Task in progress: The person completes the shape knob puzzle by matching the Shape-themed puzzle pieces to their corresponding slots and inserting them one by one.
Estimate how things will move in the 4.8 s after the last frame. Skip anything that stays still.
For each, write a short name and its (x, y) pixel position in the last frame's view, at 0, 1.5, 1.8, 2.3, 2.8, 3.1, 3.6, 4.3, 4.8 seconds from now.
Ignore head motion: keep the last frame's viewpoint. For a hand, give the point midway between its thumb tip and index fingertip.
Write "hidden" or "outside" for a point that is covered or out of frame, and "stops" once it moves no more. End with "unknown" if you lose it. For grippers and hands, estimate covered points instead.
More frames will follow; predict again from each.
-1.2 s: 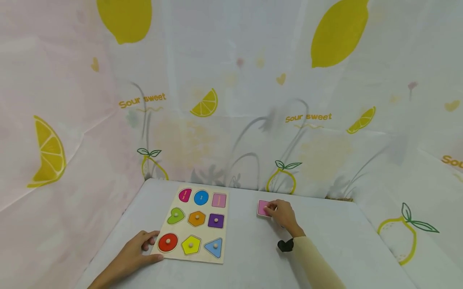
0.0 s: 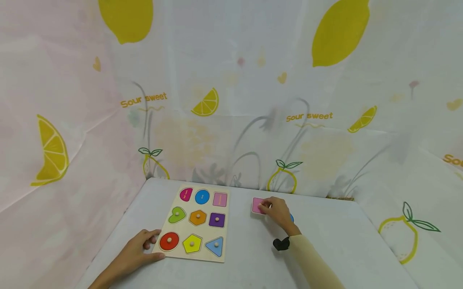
pink square puzzle piece: (260, 206) (241, 203) (237, 203) (229, 201) (222, 201) stops
right hand: (256, 208) (237, 204) (233, 204) (225, 202) (219, 203) (216, 203) (216, 201) (219, 200) (252, 207)

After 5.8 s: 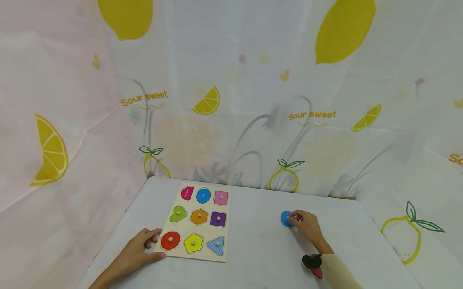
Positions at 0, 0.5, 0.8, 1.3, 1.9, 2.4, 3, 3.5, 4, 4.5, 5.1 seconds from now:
blue oval puzzle piece: (288, 218) (287, 218) (287, 219) (287, 216) (282, 217) (274, 217) (268, 216) (263, 214) (257, 212) (248, 209) (236, 206)
right hand: (285, 218) (285, 218) (285, 219) (284, 217) (279, 217) (272, 218) (264, 216) (260, 214) (253, 212) (244, 210) (231, 207)

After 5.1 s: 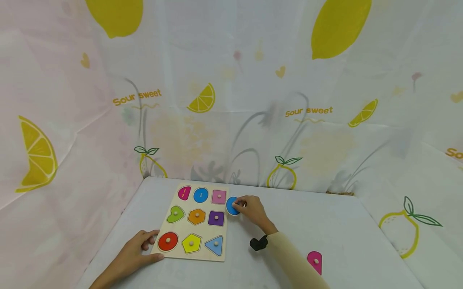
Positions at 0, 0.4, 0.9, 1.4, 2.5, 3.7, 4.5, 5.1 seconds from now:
blue oval puzzle piece: (234, 206) (227, 204) (218, 204) (210, 204) (201, 199) (200, 195) stops
right hand: (229, 206) (222, 205) (214, 205) (205, 204) (196, 201) (197, 195) (231, 199) (282, 227)

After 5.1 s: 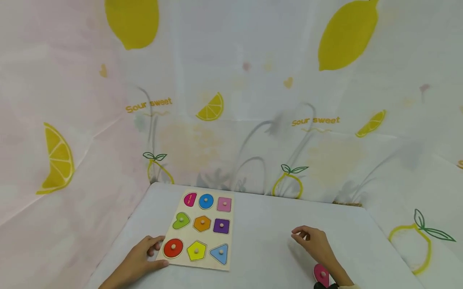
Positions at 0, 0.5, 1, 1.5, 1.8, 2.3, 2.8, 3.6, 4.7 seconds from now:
magenta semicircle puzzle piece: (322, 275) (322, 275) (322, 274) (321, 274) (320, 271) (314, 265) (303, 259) (286, 244) (254, 231)
right hand: (289, 235) (311, 261) (318, 273) (319, 274) (318, 271) (312, 267) (301, 262) (283, 246) (251, 232)

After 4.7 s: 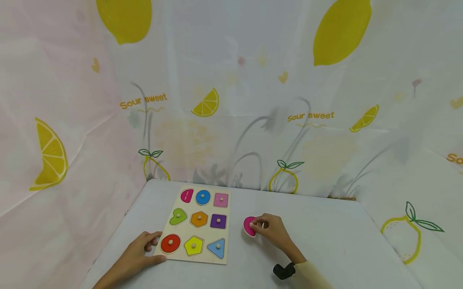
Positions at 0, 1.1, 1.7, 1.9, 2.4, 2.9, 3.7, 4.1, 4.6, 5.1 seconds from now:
magenta semicircle puzzle piece: (250, 226) (232, 214) (222, 209) (218, 208) (208, 205) (198, 204) (194, 204) (191, 204) (189, 200) (187, 197)
right hand: (247, 227) (228, 216) (219, 211) (215, 209) (204, 206) (195, 205) (190, 206) (187, 205) (184, 203) (183, 199)

